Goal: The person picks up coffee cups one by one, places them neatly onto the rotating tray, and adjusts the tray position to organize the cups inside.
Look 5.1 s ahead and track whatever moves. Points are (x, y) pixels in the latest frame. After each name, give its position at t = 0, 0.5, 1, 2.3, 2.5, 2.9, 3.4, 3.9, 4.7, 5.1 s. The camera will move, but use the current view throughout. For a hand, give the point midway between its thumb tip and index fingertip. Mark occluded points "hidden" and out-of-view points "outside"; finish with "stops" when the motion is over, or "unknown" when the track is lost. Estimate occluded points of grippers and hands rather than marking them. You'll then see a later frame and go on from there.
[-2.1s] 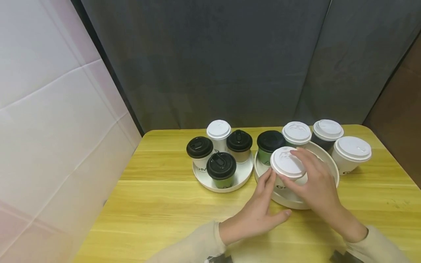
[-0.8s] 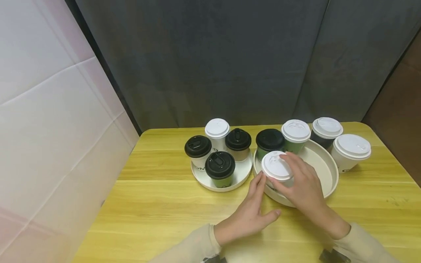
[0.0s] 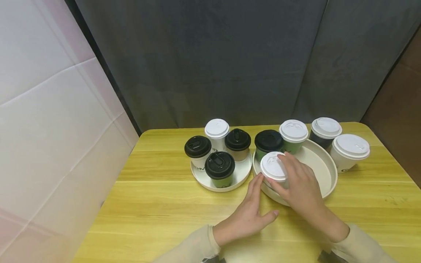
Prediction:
white cup with white lid: (275, 173) (275, 173) (277, 172) (277, 172) (277, 172) (272, 167) (268, 161) (267, 159) stops
green cup with black lid: (268, 145) (268, 145) (268, 145) (268, 145) (268, 145) (271, 142) (276, 139) (279, 138) stops
green cup with white lid: (293, 137) (293, 137) (293, 137) (293, 137) (293, 137) (298, 138) (305, 141) (309, 142) stops
left hand: (260, 189) (255, 189) (254, 188) (291, 218) (290, 218) (283, 214) (272, 208) (264, 204) (275, 213) (281, 213)
right hand: (264, 168) (265, 167) (284, 171) (308, 202) (308, 203) (306, 204) (303, 206) (297, 209) (298, 207) unknown

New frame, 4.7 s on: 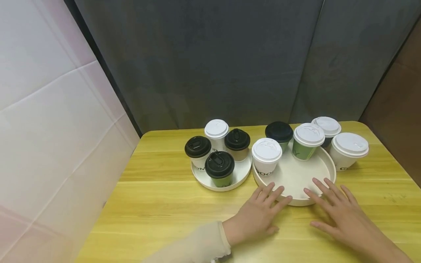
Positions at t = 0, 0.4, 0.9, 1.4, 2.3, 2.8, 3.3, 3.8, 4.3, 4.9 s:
white cup with white lid: (348, 151) (348, 151) (348, 151) (348, 151) (348, 151) (348, 151) (347, 151) (347, 151) (355, 151) (358, 158)
left hand: (275, 211) (281, 212) (267, 206) (265, 205) (311, 192) (325, 178) (330, 173) (331, 171) (332, 170) (338, 172)

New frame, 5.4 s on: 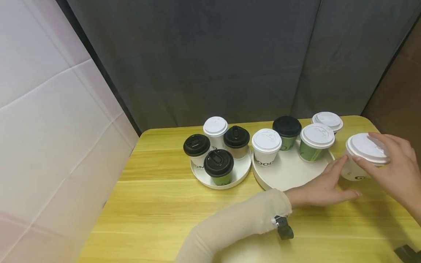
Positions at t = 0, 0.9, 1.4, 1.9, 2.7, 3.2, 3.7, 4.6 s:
white cup with white lid: (364, 157) (350, 161) (331, 166) (311, 168) (290, 170) (285, 172) (283, 172) (282, 172)
left hand: (342, 172) (328, 182) (312, 186) (292, 188) (273, 188) (268, 190) (266, 191) (263, 189)
right hand: (353, 146) (337, 153) (317, 159) (297, 162) (277, 162) (272, 165) (270, 166) (269, 166)

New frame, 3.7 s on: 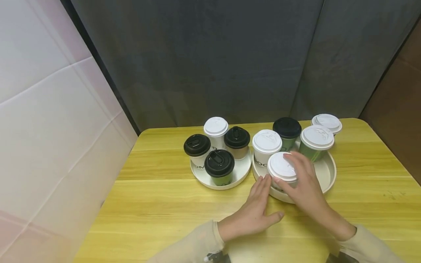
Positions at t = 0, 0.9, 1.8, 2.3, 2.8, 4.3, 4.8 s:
white cup with white lid: (266, 148) (266, 148) (266, 148) (266, 148) (266, 148) (271, 139) (273, 137)
white cup with white lid: (283, 173) (282, 173) (283, 172) (283, 172) (283, 172) (274, 165) (271, 162)
green cup with black lid: (286, 134) (286, 134) (286, 134) (286, 134) (286, 134) (297, 136) (302, 136)
green cup with white lid: (315, 143) (315, 143) (315, 143) (315, 143) (315, 143) (323, 152) (324, 155)
left hand: (266, 192) (263, 190) (257, 190) (287, 212) (294, 216) (280, 213) (273, 208)
right hand: (270, 167) (269, 167) (296, 177) (305, 195) (307, 201) unknown

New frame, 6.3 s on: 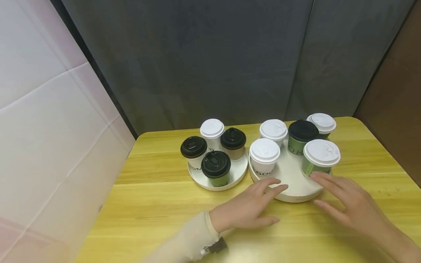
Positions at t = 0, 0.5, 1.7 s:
left hand: (273, 201) (301, 177) (313, 134)
right hand: (303, 189) (321, 147) (314, 122)

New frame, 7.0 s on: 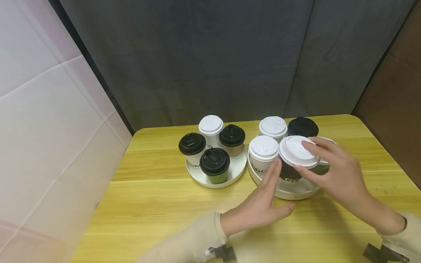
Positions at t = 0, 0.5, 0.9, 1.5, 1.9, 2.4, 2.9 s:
black cup with white lid: (297, 159) (296, 164) (294, 168) (294, 172) (294, 173) stops
left hand: (276, 181) (275, 185) (274, 188) (275, 191) unknown
right hand: (290, 156) (289, 161) (288, 165) (287, 169) (287, 171) stops

